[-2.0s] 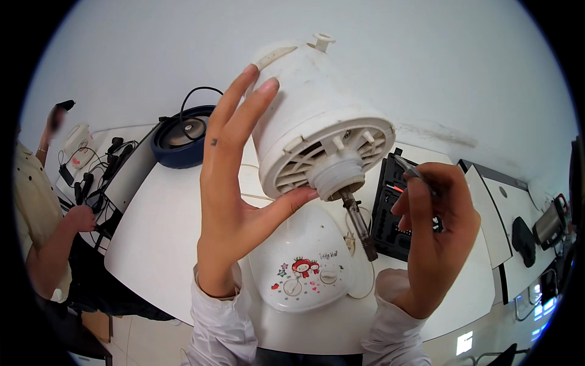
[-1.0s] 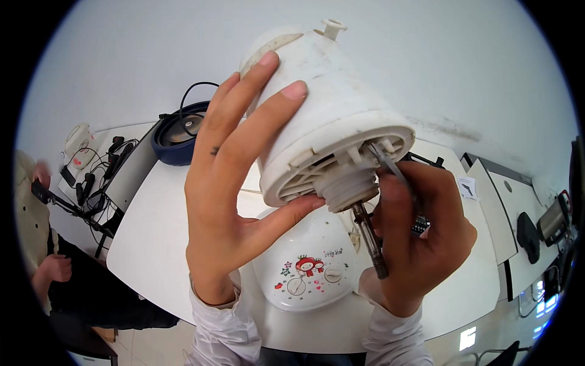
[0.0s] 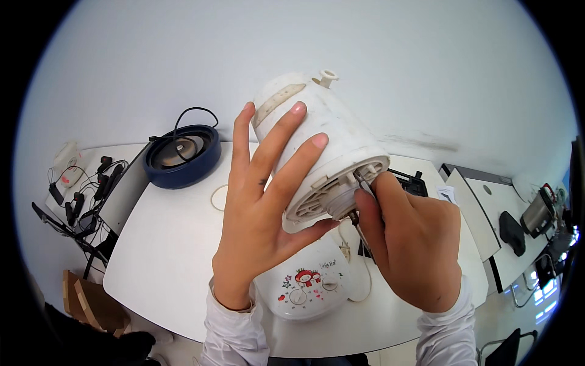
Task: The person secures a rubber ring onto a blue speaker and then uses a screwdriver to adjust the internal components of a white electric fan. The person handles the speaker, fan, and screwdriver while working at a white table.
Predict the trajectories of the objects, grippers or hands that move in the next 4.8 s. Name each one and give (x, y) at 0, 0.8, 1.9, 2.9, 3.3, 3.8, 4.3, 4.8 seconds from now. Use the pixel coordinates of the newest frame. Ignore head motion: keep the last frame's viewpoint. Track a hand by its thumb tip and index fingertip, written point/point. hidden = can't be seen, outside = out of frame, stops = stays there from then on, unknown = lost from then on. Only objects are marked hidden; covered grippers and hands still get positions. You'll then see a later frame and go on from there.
metal screwdriver bit: (365, 186) (359, 171) (363, 173) (379, 175) (385, 176) (379, 188) stops
right hand: (368, 198)/(380, 206) (385, 185)/(392, 191) (372, 185)/(383, 187) (363, 195)/(367, 169) (388, 200)/(401, 174) (381, 211)/(407, 197) (376, 207)/(401, 196) (379, 206)/(401, 198)

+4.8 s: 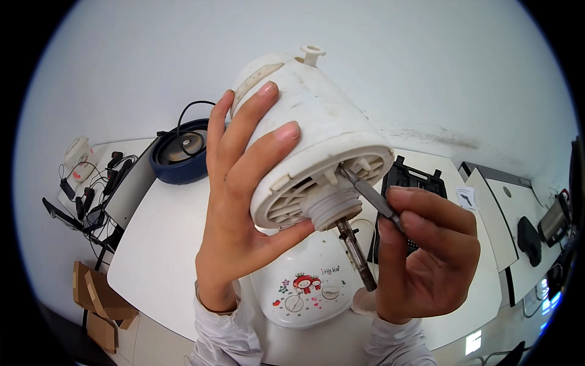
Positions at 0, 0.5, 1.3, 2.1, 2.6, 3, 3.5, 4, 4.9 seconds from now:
metal screwdriver bit: (372, 195) (368, 197) (360, 198) (367, 202) (362, 199) (355, 196) (368, 201) stops
right hand: (378, 221)/(405, 215) (375, 224)/(401, 222) (360, 235)/(388, 232) (354, 231)/(391, 230) (361, 237)/(373, 224) (364, 239)/(363, 223) (365, 227)/(399, 210) (376, 234)/(372, 228) (370, 227)/(386, 209)

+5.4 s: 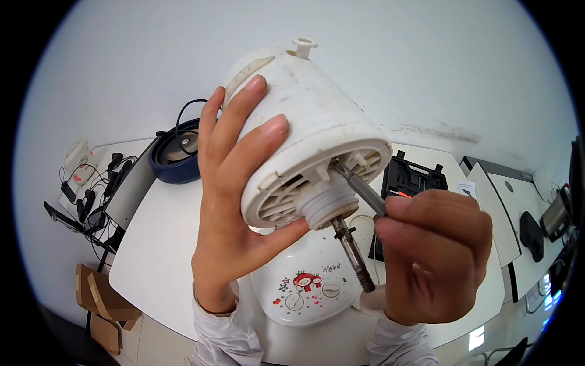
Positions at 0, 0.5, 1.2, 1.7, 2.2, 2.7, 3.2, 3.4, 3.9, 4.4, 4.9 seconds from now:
metal screwdriver bit: (366, 192) (359, 188) (367, 188) (350, 179) (367, 187) (360, 190) (363, 189) (357, 189) (365, 191) (365, 191) (353, 184)
small metal screw: (335, 162) (333, 163) (334, 164) (332, 164) (331, 165) (332, 161) (336, 158) (330, 155) (326, 158) (323, 162) (320, 165)
right hand: (369, 226)/(386, 221) (360, 234)/(367, 201) (380, 216)/(391, 201) (376, 214)/(373, 181) (380, 203)/(400, 187) (367, 210)/(393, 205) (354, 212)/(383, 202) (352, 213)/(373, 206) (366, 212)/(364, 206) (376, 223)/(373, 208) (366, 221)/(376, 203)

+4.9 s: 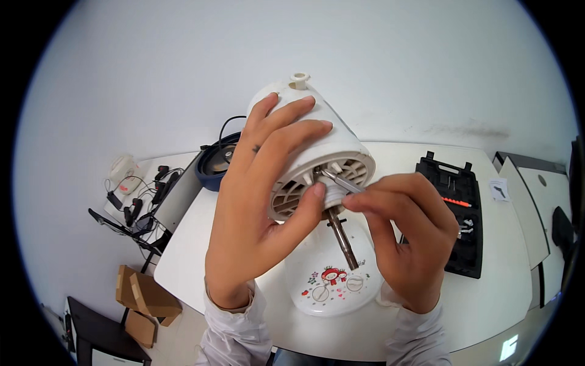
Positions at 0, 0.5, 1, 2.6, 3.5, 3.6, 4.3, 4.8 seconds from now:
metal screwdriver bit: (346, 184) (331, 175) (333, 181) (331, 190) (332, 199) (333, 198) (337, 197) (364, 198)
white electric fan without blades: (318, 190) (312, 188) (310, 191) (310, 192) (310, 192) (311, 192) (305, 200) (305, 200)
small metal screw: (318, 170) (311, 166) hidden (302, 175) hidden hidden hidden hidden
left hand: (301, 191)/(322, 130) (299, 176)/(321, 130) (291, 177)/(315, 131) (295, 183)/(316, 133) (305, 192)/(309, 137) (308, 192)/(312, 140) (295, 193)/(305, 183) (271, 217)/(261, 222)
right hand: (362, 215)/(361, 198) (358, 191)/(345, 188) (356, 208)/(358, 192) (339, 203)/(356, 196) (343, 213)/(357, 203) (344, 213)/(357, 203) (350, 211)/(369, 204) (372, 204)/(383, 196)

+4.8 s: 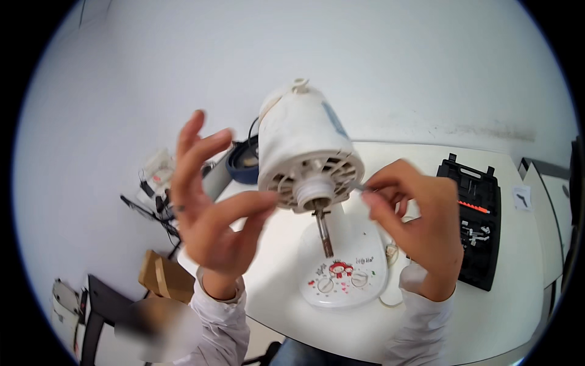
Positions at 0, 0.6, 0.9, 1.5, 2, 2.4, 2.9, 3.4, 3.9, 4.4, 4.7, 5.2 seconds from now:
metal screwdriver bit: (360, 188) (504, 137) hidden hidden (430, 243) (438, 240) (475, 222) (493, 199) (498, 201) (495, 205) (508, 201) (546, 239)
open black tool case: (471, 220) (471, 220) (471, 220) (471, 220) (471, 220) (469, 215) (486, 198) (492, 184) (493, 184) (495, 187) (496, 188) (498, 191)
white paper leaflet with drill picture: (522, 199) (522, 199) (522, 199) (522, 199) (522, 199) (522, 199) (523, 199) (527, 190) (531, 189) stops
left hand: (274, 195)/(262, 196) (292, 208)/(292, 204) (292, 210)/(294, 209) (310, 220)/(309, 219) (315, 220)/(315, 219) (314, 223)/(314, 222) (312, 224)/(313, 223) (306, 226)/(308, 222) (307, 228)/(307, 225) (310, 231)/(308, 227) (288, 216)/(286, 215) (441, 315)/(454, 307)
right hand: (368, 193)/(378, 187) (509, 157)/(506, 148) (570, 179)/(568, 168) unknown

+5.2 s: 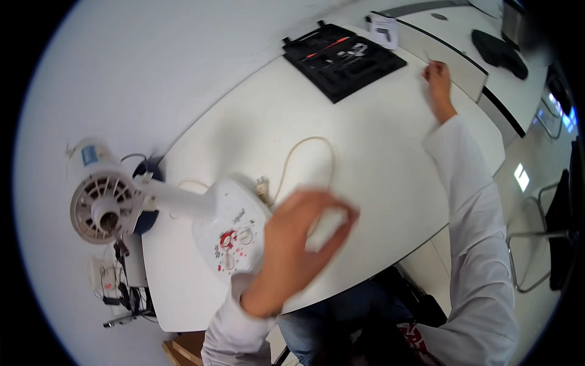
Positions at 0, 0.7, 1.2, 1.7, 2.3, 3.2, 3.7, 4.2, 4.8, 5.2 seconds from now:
metal screwdriver bit: (428, 59) (386, 57) (383, 58) (382, 59) (390, 60) (398, 104) hidden hidden hidden hidden
left hand: (337, 221)/(338, 205) (327, 108)/(322, 109) (318, 106)/(314, 102) (328, 108)/(323, 103) (353, 99)/(359, 89) (267, 302)/(259, 288) (261, 298)/(249, 288) stops
right hand: (428, 61)/(427, 63) (390, 59)/(390, 64) (387, 59)/(387, 64) (386, 60)/(387, 65) (397, 59)/(396, 58) (411, 98)/(405, 98) (340, 188)/(340, 182) (331, 203)/(330, 196) (331, 204)/(327, 197) (331, 206)/(325, 199)

